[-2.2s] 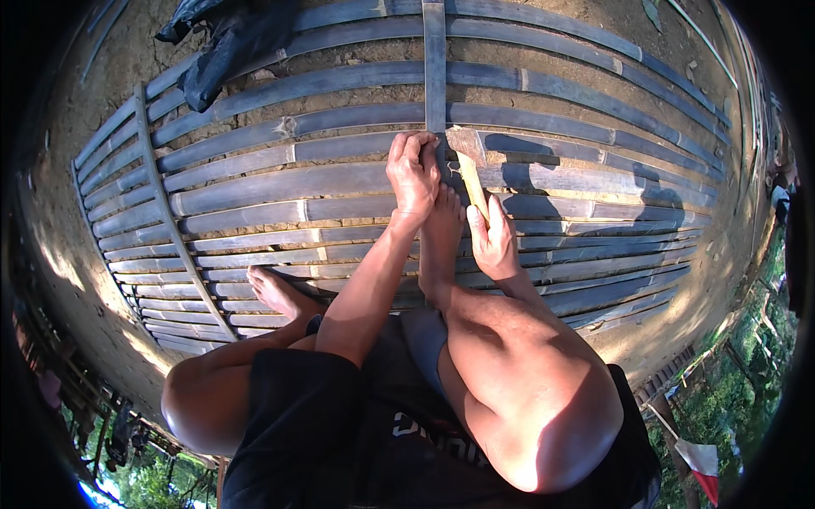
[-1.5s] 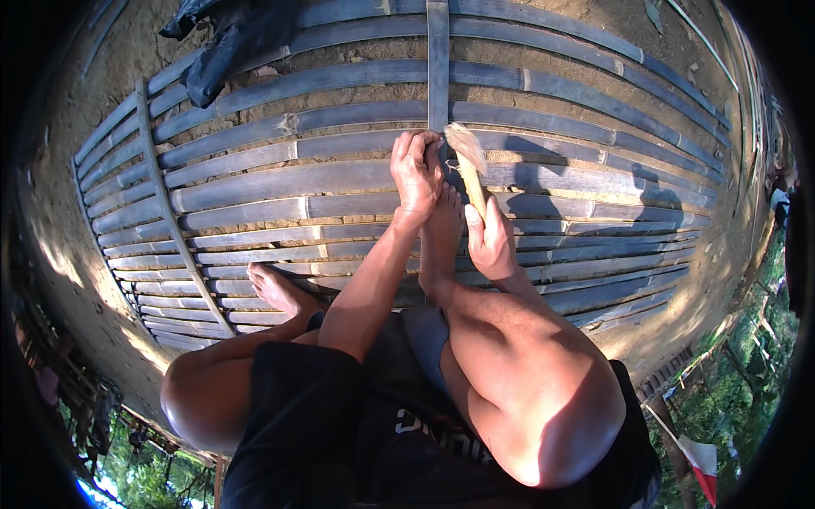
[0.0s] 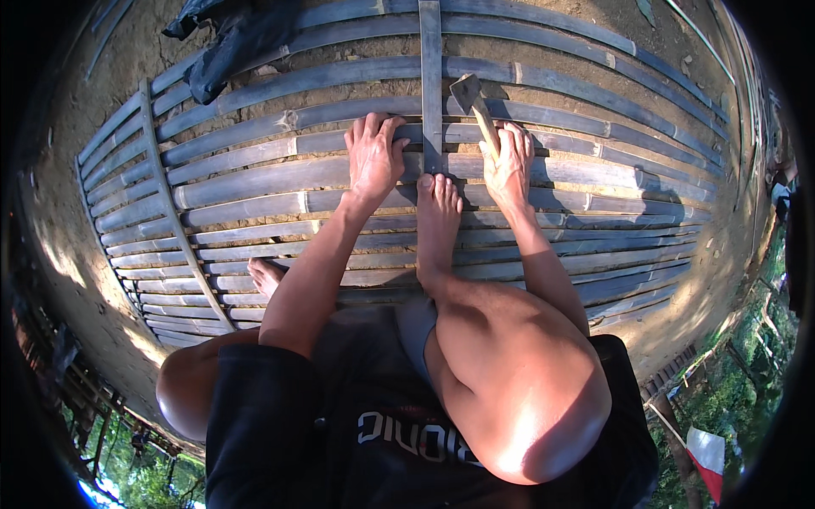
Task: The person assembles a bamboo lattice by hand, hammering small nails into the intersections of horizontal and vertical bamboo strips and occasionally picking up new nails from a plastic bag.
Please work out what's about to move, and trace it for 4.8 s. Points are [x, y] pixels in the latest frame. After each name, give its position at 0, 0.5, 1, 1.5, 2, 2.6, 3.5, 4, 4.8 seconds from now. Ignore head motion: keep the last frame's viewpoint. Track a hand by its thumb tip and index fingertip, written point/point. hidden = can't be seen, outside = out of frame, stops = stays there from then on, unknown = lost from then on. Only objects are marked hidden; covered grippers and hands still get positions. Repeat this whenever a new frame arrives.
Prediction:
hatchet with wooden handle: [481, 115] [484, 117] [472, 120] [542, 155] [547, 141] [561, 155] [588, 153] [597, 151] [552, 147]
right hand: [485, 145]/[499, 131] [486, 147]/[499, 131] [492, 149]/[497, 129] [546, 179]/[553, 166] [548, 171]/[556, 157] [568, 182]/[575, 163] [592, 180]/[600, 162] [595, 178]/[606, 161] [536, 172]/[542, 172]

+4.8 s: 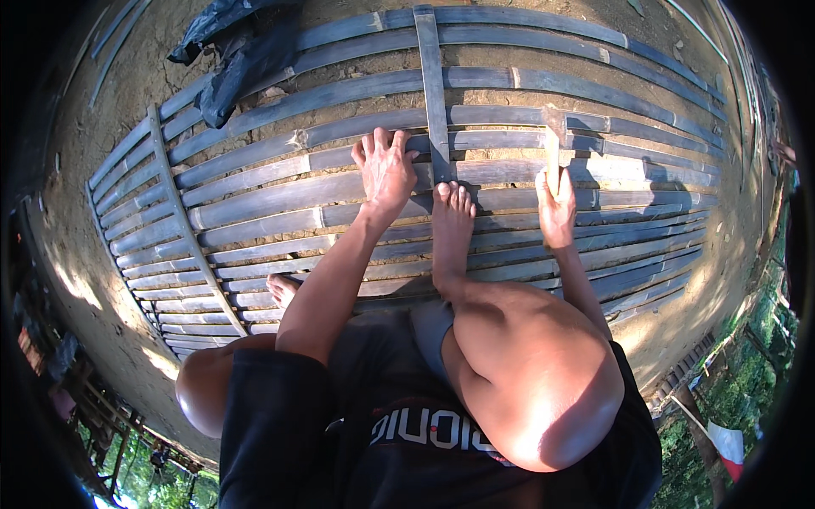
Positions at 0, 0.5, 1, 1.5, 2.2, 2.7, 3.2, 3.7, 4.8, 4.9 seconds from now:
hatchet with wooden handle: [554, 148] [502, 170] [493, 169] [516, 162] [497, 163] [480, 169] [509, 183] [466, 168] [489, 199] [489, 184]
left hand: [409, 152]/[405, 135] [412, 154]/[392, 118] [418, 154]/[379, 111] [421, 152]/[403, 132] [414, 152]/[399, 131] [412, 153]/[399, 137] stops
right hand: [541, 173]/[547, 173] [492, 192]/[494, 188] [493, 200]/[494, 202] [528, 221]/[526, 229] [495, 180]/[501, 181] [494, 182]/[499, 183] [494, 202]/[496, 204] [493, 190]/[495, 194] [503, 207]/[507, 186] [509, 187]/[506, 160]

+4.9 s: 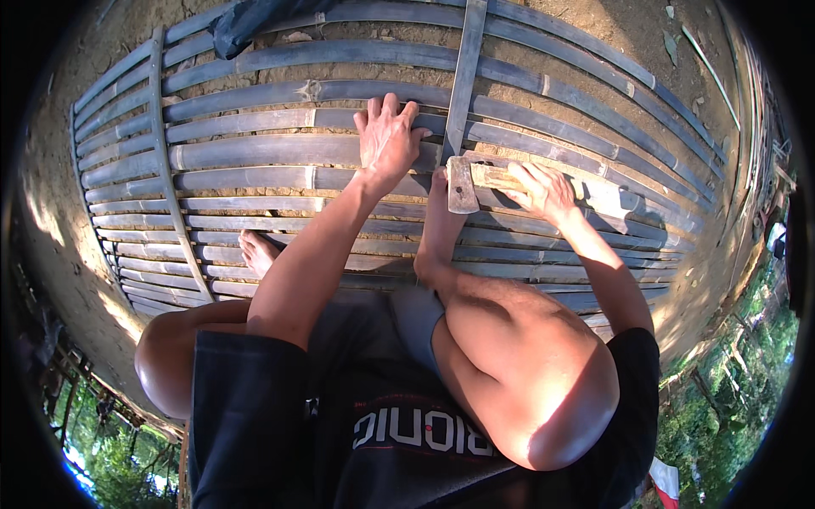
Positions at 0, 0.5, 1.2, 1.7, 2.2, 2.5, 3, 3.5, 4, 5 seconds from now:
hatchet with wooden handle: [489, 179] [490, 180] [525, 176] [514, 120] [499, 115] [511, 134] [519, 143] [526, 168] [484, 156] [546, 210]
right hand: [508, 188]/[511, 161] [508, 189]/[511, 166] [498, 185]/[501, 175] [524, 142]/[515, 152] [517, 124]/[522, 128] [512, 160]/[523, 157] [509, 176]/[520, 176] [498, 204]/[509, 202] [493, 192]/[505, 188] [493, 182]/[505, 174]

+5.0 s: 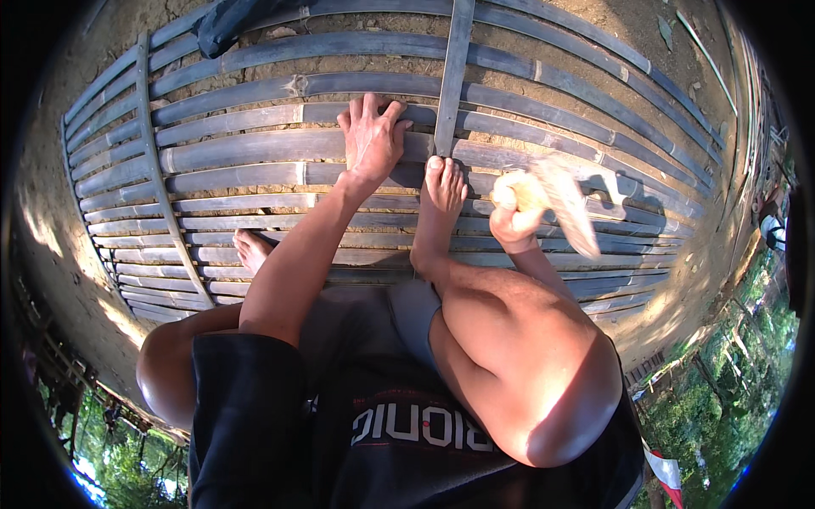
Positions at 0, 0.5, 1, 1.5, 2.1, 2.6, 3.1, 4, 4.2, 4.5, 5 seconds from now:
hatchet with wooden handle: [541, 201] [477, 149] [537, 201] [530, 214] [513, 156] [531, 207] [526, 230] stops
left hand: [407, 127]/[402, 110] [405, 126]/[400, 108] [415, 132]/[415, 104] [415, 127]/[410, 101] [400, 92]/[404, 77] [375, 60]/[374, 34] [375, 62]/[376, 35] [391, 66]/[386, 39] [384, 66]/[380, 36] [390, 67]/[383, 37] [397, 54]/[385, 29]
right hand: [487, 174]/[499, 166] [484, 191]/[496, 180] [481, 328]/[493, 311] [473, 342]/[488, 323] [500, 180]/[513, 174] [528, 204]/[549, 195] [504, 77]/[520, 59] [507, 88]/[524, 66] [512, 68]/[528, 47] [506, 39]/[523, 23] [510, 44]/[528, 29]

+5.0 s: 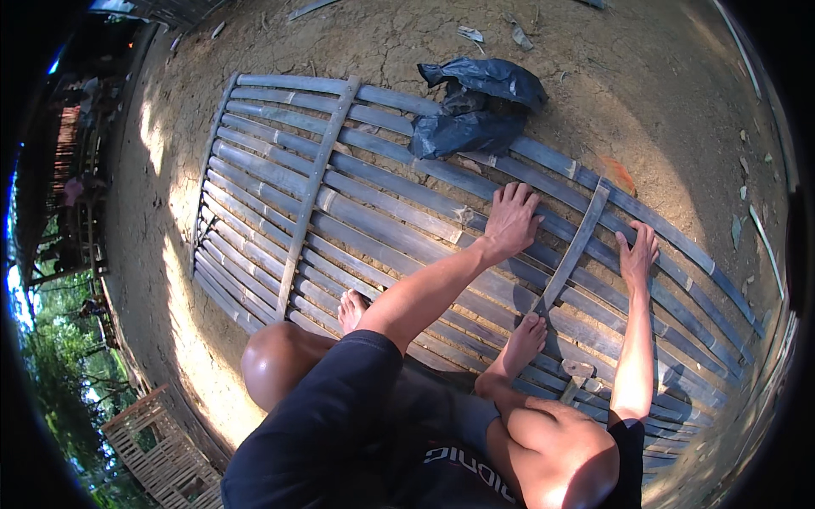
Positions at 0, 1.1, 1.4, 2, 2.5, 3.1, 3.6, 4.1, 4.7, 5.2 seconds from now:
left hand: [539, 219]/[539, 195] [545, 196]/[547, 176] [545, 195]/[548, 174] [544, 194]/[548, 175] [537, 191]/[541, 171] [549, 233]/[553, 211] stops
right hand: [617, 234]/[634, 223] [624, 210]/[638, 198] [622, 211]/[635, 203] [620, 215]/[633, 206] [615, 210]/[629, 200] [624, 214]/[638, 202] [626, 214]/[639, 202] [619, 226]/[633, 215] [611, 230]/[628, 223] [607, 226]/[624, 220]

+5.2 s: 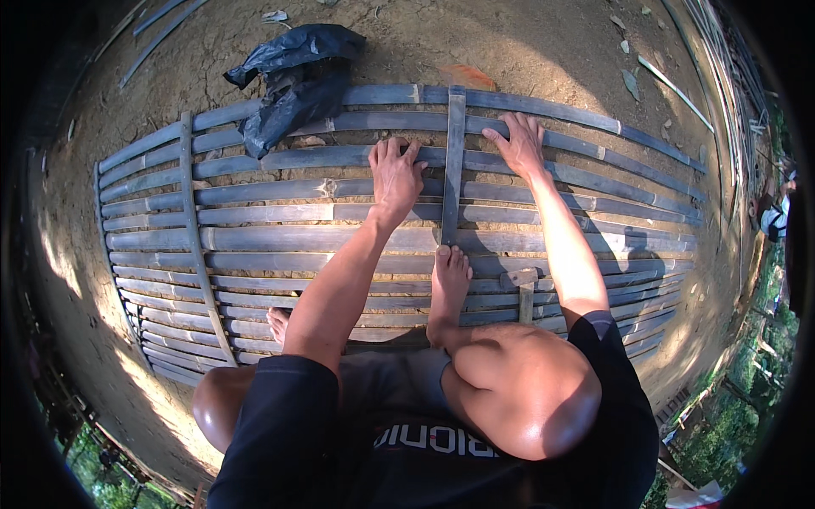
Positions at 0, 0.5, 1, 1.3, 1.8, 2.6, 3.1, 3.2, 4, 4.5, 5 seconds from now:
black plastic bag: [297, 81] [297, 81] [297, 81] [297, 81] [302, 39] [293, 57] stops
left hand: [422, 165]/[420, 144] [421, 166]/[420, 146] [421, 164]/[421, 141] [397, 146]/[394, 105] [299, 34]/[306, 7] [403, 170]/[402, 139] [413, 165]/[402, 135] [412, 165]/[402, 137] [406, 166]/[398, 140] [412, 165]/[401, 137] [415, 163]/[405, 134]
right hand: [484, 133]/[502, 120] [484, 140]/[503, 125] [487, 137]/[504, 123] [489, 139]/[506, 125] [491, 135]/[506, 122] [503, 129]/[511, 114] [493, 160]/[505, 146] [492, 162]/[505, 147] [486, 166]/[499, 152] [489, 163]/[501, 149] [494, 158]/[507, 145]

